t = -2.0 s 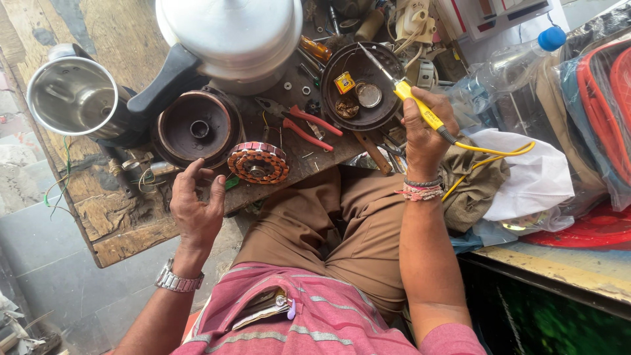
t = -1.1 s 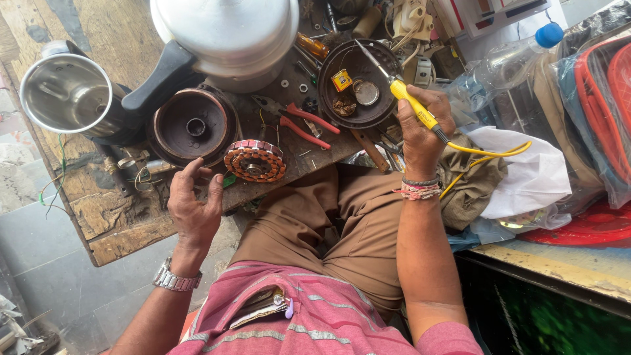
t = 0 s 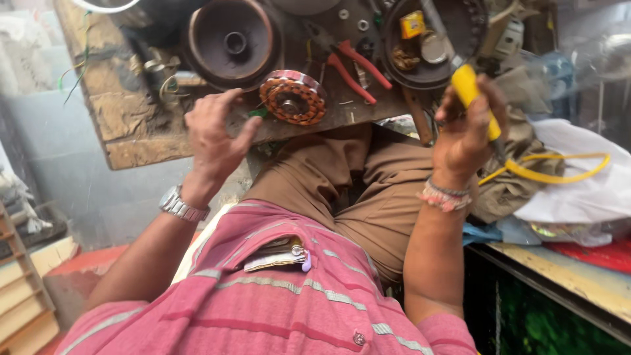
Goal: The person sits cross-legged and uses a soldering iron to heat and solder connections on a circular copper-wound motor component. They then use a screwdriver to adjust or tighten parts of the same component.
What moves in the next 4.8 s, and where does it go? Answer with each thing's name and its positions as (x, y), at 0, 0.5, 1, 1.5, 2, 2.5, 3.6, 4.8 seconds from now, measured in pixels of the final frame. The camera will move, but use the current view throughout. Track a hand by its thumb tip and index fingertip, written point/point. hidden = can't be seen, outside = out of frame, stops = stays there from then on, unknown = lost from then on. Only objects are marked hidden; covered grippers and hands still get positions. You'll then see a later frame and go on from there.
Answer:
yellow soldering iron: (467, 87) (389, 135) (370, 140) (369, 139) (367, 139) (367, 139) (353, 142) (344, 139)
left hand: (256, 122)/(238, 93) (268, 116)/(256, 97) (266, 109)/(265, 94) (266, 113)/(274, 100) (273, 106)/(268, 92) (269, 101)/(268, 90) (262, 100)/(262, 99) (270, 111)/(266, 110)
right hand: (481, 102)/(480, 81) (403, 142)/(400, 127) (380, 144)/(377, 131) (376, 143)/(374, 131) (375, 140)/(373, 131) (375, 140)/(373, 131) (354, 146)/(357, 133) (344, 146)/(346, 132)

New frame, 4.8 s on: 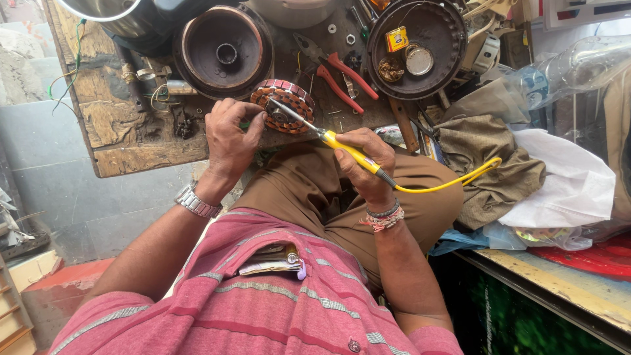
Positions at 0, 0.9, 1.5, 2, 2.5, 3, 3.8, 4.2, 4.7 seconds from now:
yellow soldering iron: (337, 144) (343, 144) (341, 144) (337, 144) (343, 143) (337, 144) (350, 143) (356, 140) (451, 119)
left hand: (264, 116)/(261, 115) (262, 115)/(257, 99) (263, 116)/(263, 103) (264, 116)/(264, 104) (262, 116)/(265, 104) (263, 116)/(266, 105) (261, 117)/(264, 104) (261, 114)/(258, 103) (259, 100)/(252, 103)
right hand: (338, 151)/(339, 137) (345, 150)/(347, 138) (342, 151)/(345, 138) (337, 151)/(339, 138) (346, 149)/(347, 137) (338, 151)/(339, 138) (350, 148)/(352, 136) (358, 146)/(361, 134) (456, 125)/(461, 116)

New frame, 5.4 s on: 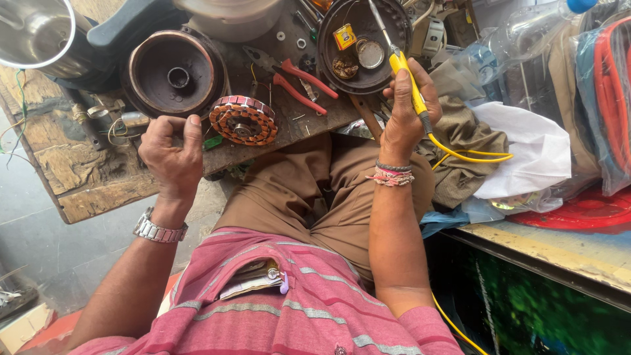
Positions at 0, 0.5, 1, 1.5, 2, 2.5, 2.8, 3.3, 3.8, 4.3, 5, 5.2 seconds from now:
yellow soldering iron: (401, 69) (400, 67) (401, 66) (399, 71) (313, 144) (290, 154) stops
left hand: (194, 115)/(190, 131) (188, 117)/(183, 126) (185, 117)/(182, 126) (192, 121)/(187, 126) (214, 135)/(200, 123) (208, 129)/(202, 126) stops
right hand: (403, 73)/(412, 61) (401, 73)/(410, 59) (402, 72)/(410, 59) (403, 73)/(412, 60) (320, 146)/(320, 137) (293, 160)/(291, 146) stops

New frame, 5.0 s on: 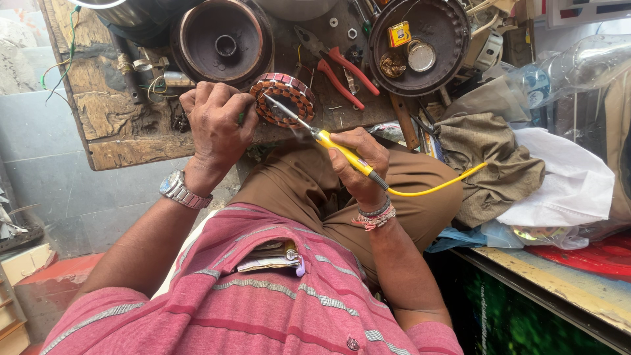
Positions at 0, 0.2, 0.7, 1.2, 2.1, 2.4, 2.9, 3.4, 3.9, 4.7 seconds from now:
yellow soldering iron: (330, 144) (330, 144) (343, 141) (344, 141) (350, 140) (343, 142) (337, 143) (332, 143) (340, 141) (339, 142)
left hand: (255, 105)/(252, 101) (255, 105)/(252, 101) (260, 107)/(257, 99) (260, 103)/(260, 92) (271, 98)/(260, 92) (260, 102)/(255, 99) stops
right hand: (331, 149)/(334, 135) (333, 149)/(335, 135) (345, 146)/(348, 133) (346, 147)/(348, 134) (352, 145)/(355, 133) (344, 147)/(347, 135) (337, 149)/(340, 135) (334, 149)/(336, 135) (341, 147)/(345, 133) (340, 148)/(343, 134)

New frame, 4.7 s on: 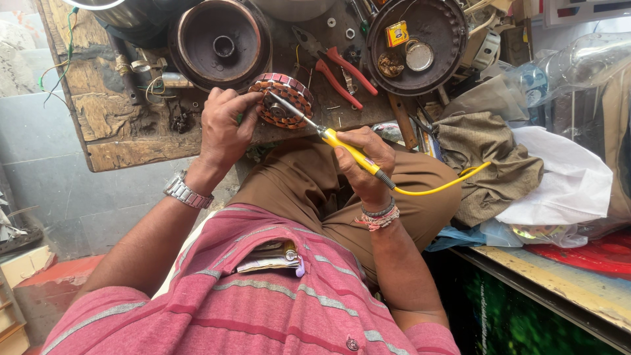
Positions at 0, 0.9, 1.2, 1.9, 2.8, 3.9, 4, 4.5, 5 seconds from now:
yellow soldering iron: (337, 142) (350, 139) (351, 139) (350, 140) (338, 141) (332, 142) stops
left hand: (259, 107)/(260, 94) (269, 94)/(262, 84) (268, 91)/(260, 87) (268, 92)/(259, 94) (260, 106)/(254, 104) stops
right hand: (338, 148)/(341, 134) (353, 144)/(356, 131) (354, 144)/(357, 131) (351, 144)/(355, 131) (340, 148)/(343, 134) (333, 149)/(335, 135) stops

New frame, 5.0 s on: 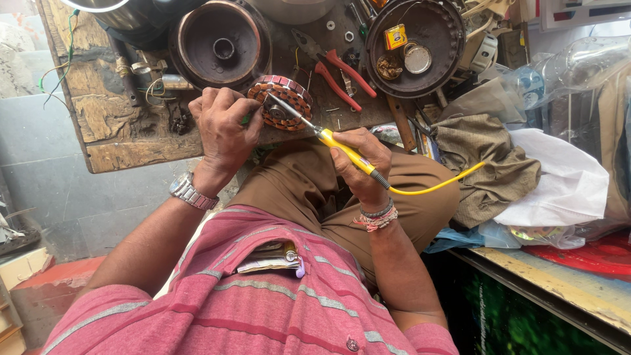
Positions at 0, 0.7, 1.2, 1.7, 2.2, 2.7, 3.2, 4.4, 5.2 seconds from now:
left hand: (261, 111)/(258, 106) (260, 107)/(255, 106) (260, 107)/(256, 107) (261, 107)/(257, 107) (261, 109)/(257, 107) (261, 106)/(255, 105) (257, 102)/(251, 102) (257, 102)/(252, 103) (262, 112)/(249, 89)

